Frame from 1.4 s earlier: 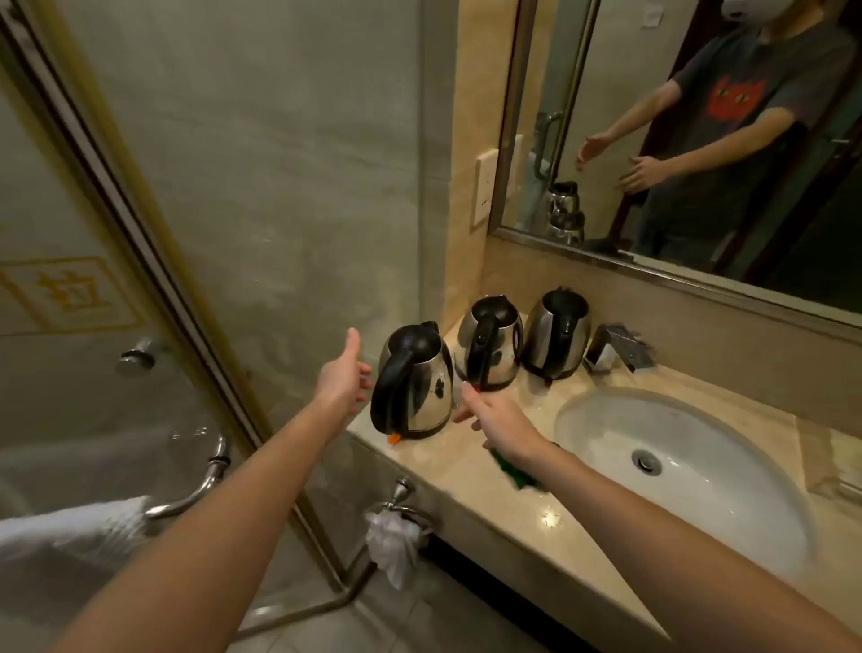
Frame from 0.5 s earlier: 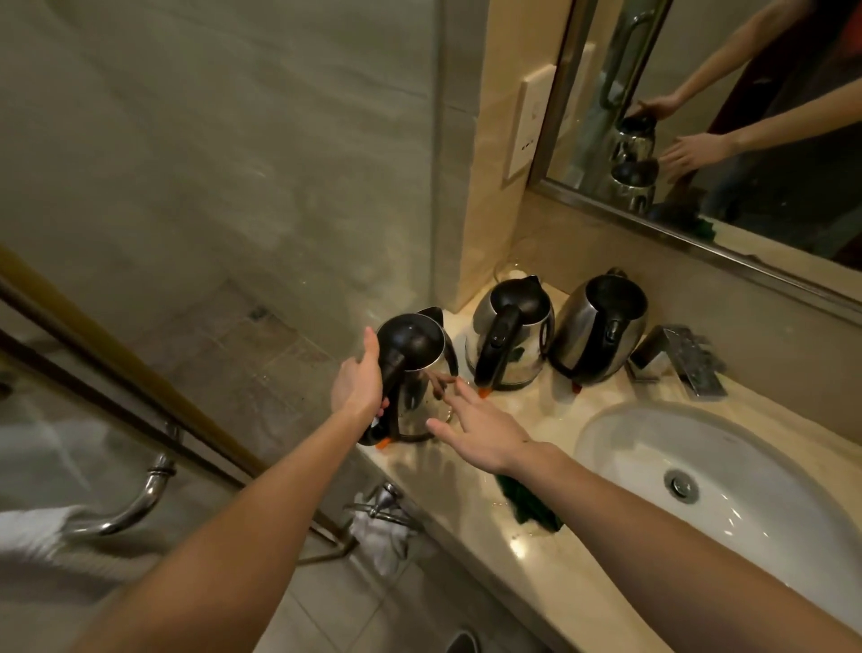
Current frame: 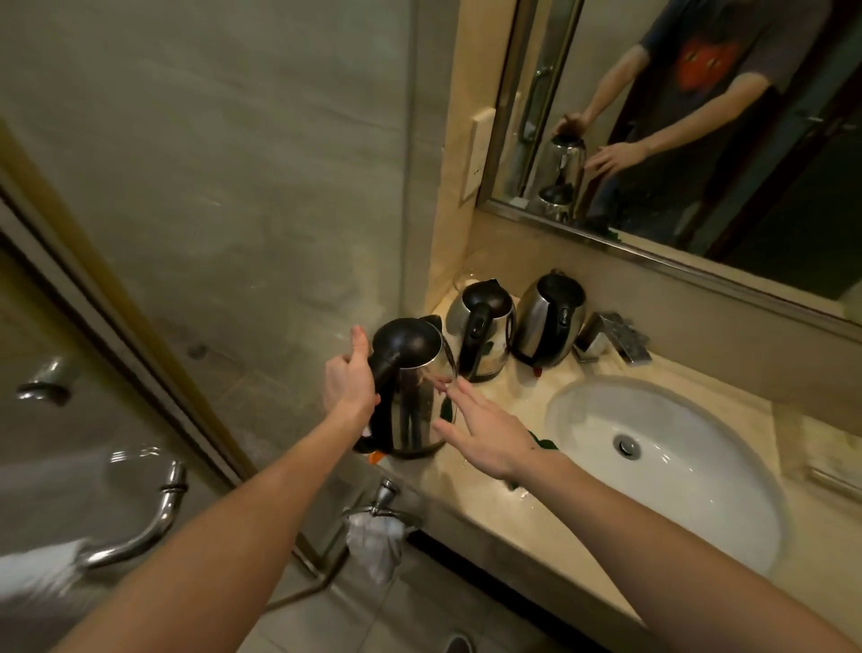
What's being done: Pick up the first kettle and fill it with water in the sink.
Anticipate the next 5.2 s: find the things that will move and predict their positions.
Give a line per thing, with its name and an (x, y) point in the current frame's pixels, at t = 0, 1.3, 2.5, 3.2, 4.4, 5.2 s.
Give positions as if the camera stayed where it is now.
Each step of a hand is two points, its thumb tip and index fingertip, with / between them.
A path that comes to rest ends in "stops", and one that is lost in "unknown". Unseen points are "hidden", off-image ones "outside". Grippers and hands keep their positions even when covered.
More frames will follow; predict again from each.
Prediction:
steel electric kettle with black handle and lid: (409, 389) (665, 448) (729, 455) (709, 442) (631, 431) (622, 410)
left hand: (352, 322)/(367, 365) (701, 430)/(649, 389) (738, 432)/(694, 397) (722, 417)/(679, 387) (641, 398)/(608, 387) (626, 381)/(596, 373)
right hand: (433, 417)/(443, 376) (746, 415)/(725, 392) outside/(800, 377) (831, 380)/(785, 356) (681, 358)/(658, 366) (654, 332)/(630, 337)

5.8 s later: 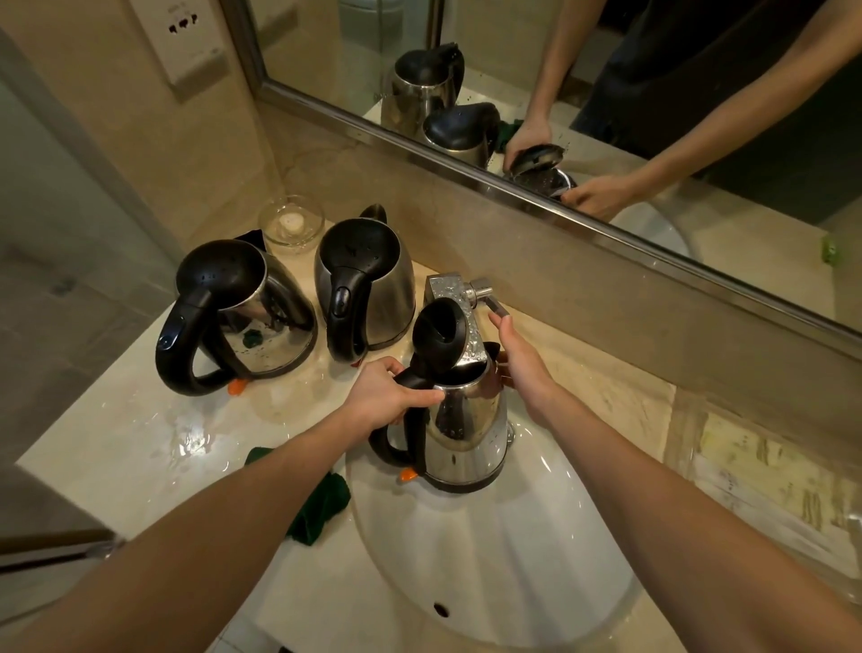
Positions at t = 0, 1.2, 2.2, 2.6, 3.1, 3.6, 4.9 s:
left hand: (444, 395)/(414, 380) (435, 398)/(407, 383) (422, 397)/(395, 385) (422, 397)/(391, 382) (422, 397)/(394, 387) stops
right hand: (506, 310)/(486, 310) (493, 317)/(474, 321) (518, 342)/(504, 358) (510, 351)/(513, 334) (516, 357)/(517, 329) (508, 354)/(518, 329) (512, 327)/(536, 355)

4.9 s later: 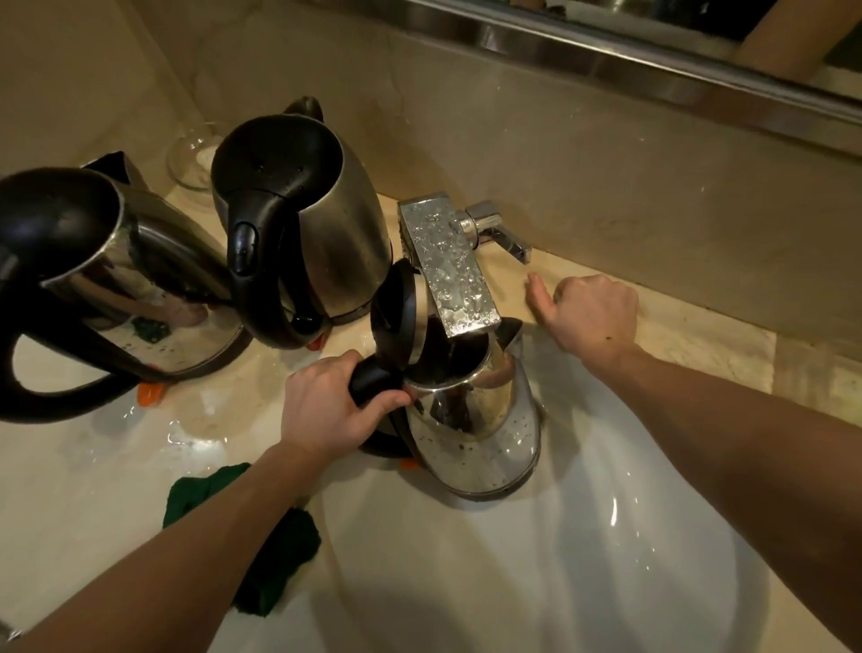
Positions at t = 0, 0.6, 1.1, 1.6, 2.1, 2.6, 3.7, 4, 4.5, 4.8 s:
left hand: (407, 381)/(370, 377) (406, 378)/(370, 377) (405, 378)/(369, 375) (391, 384)/(373, 370) (398, 380)/(382, 353) (403, 373)/(372, 359) (404, 371)/(373, 370) (407, 371)/(374, 366) (406, 373)/(378, 365) (403, 371)/(380, 358)

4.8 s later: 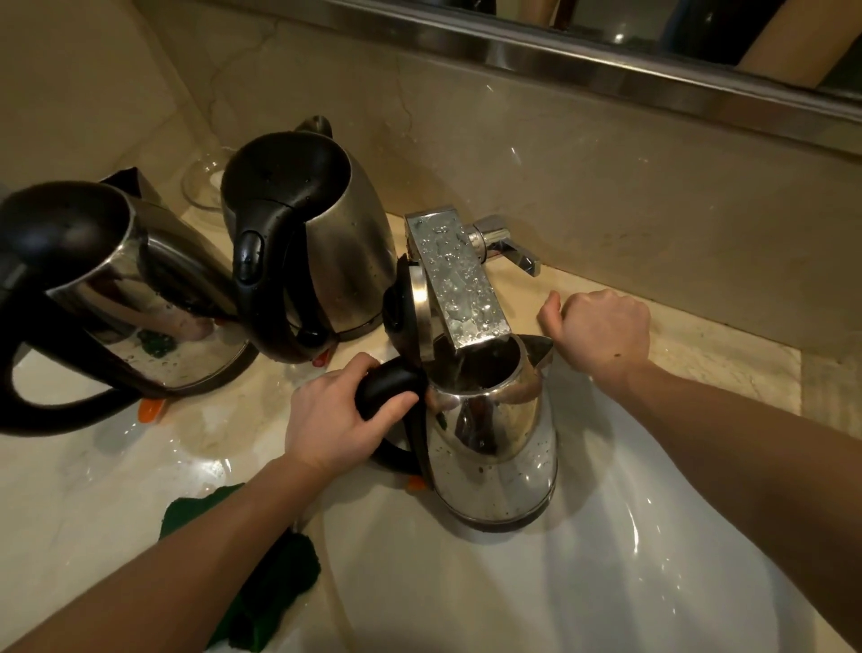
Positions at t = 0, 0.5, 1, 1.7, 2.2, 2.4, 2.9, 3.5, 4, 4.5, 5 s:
left hand: (410, 386)/(386, 373) (413, 393)/(385, 380) (423, 390)/(385, 382) (421, 385)/(384, 382) (416, 381)/(380, 384) (410, 381)/(381, 388) (407, 389)/(380, 383) (411, 388)/(382, 386) (395, 368)/(386, 384) (380, 346)/(380, 403) (379, 342)/(382, 397)

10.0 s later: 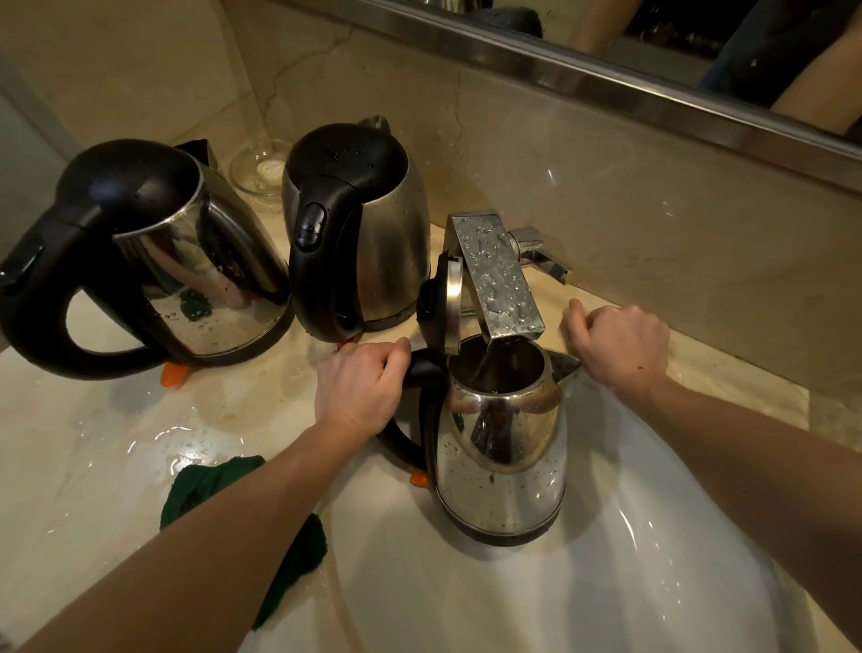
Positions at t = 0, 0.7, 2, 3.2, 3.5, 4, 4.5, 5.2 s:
left hand: (400, 334)/(401, 383) (401, 338)/(400, 385) (400, 338)/(402, 383) (411, 338)/(412, 376) (417, 341)/(411, 372) (421, 347)/(407, 364) (439, 365)/(408, 363) (437, 360)/(408, 375)

